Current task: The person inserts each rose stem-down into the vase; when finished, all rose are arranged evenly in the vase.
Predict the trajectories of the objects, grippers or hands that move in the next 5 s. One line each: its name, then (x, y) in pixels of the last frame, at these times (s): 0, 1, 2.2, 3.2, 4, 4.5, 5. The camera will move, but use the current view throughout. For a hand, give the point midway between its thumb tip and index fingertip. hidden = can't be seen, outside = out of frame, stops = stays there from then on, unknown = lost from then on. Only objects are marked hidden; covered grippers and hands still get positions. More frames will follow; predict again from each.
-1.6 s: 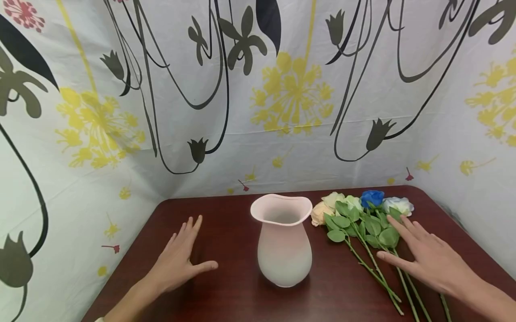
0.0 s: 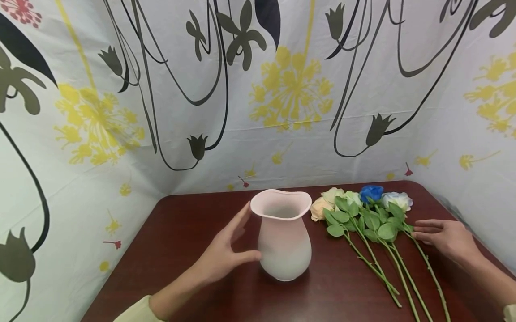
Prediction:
white rose with pale blue edges: (412, 237) (412, 236) (413, 235) hidden hidden (421, 198) (414, 184)
left hand: (261, 227) (274, 231) (278, 231) (281, 225) stops

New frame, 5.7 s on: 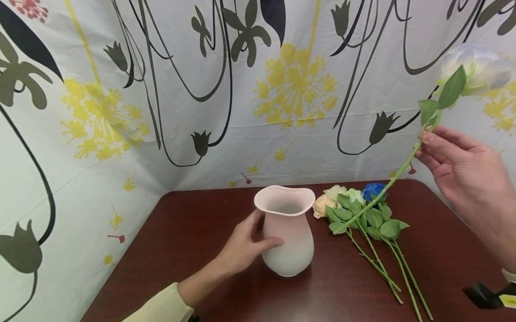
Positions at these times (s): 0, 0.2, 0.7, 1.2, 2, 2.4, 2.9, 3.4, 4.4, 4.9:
white rose with pale blue edges: (419, 146) (419, 135) (405, 115) (367, 125) (355, 128) (337, 141) (318, 155) (297, 167) (265, 195) (265, 195)
right hand: (434, 134) (436, 124) (419, 108) (381, 114) (366, 117) (346, 130) (324, 143) (302, 159) (314, 180) (347, 173)

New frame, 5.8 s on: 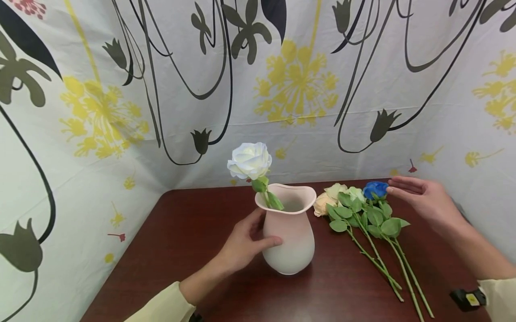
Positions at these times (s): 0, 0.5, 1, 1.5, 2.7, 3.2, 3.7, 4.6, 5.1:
blue rose: (386, 220) (386, 220) (386, 220) (388, 221) (403, 214) hidden hidden (401, 166) (398, 148)
right hand: (392, 185) (399, 202) (400, 215) (400, 221) (407, 207) unknown

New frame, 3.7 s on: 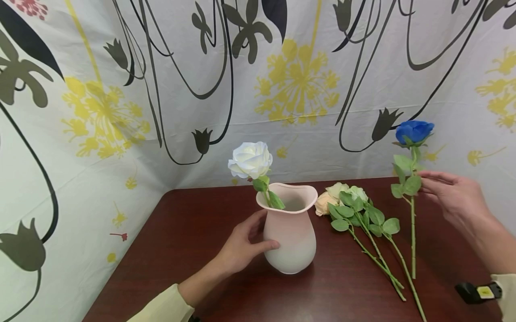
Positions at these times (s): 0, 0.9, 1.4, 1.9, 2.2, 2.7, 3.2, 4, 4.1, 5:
blue rose: hidden (403, 165) (400, 147) (395, 128) (384, 120) (359, 121) (338, 137) (305, 157) (300, 160) (287, 183)

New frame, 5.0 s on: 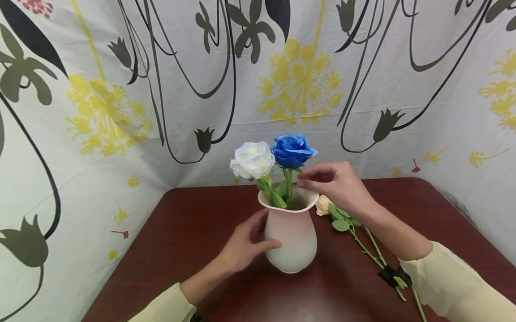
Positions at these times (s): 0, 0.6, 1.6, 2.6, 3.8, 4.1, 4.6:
right hand: (304, 181) (312, 181) (296, 191) (331, 186) (386, 199) (387, 206) (386, 215)

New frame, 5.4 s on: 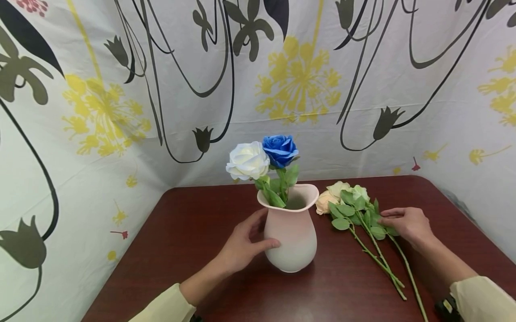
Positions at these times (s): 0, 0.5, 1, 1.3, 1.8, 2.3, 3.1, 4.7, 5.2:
pale green rose: (384, 228) (387, 228) (390, 228) (394, 227) (399, 220) (400, 214) (404, 193) (416, 158) hidden
right hand: (385, 218) (388, 217) (390, 214) (396, 211) (402, 201) (405, 192) (411, 169) (446, 131) unknown

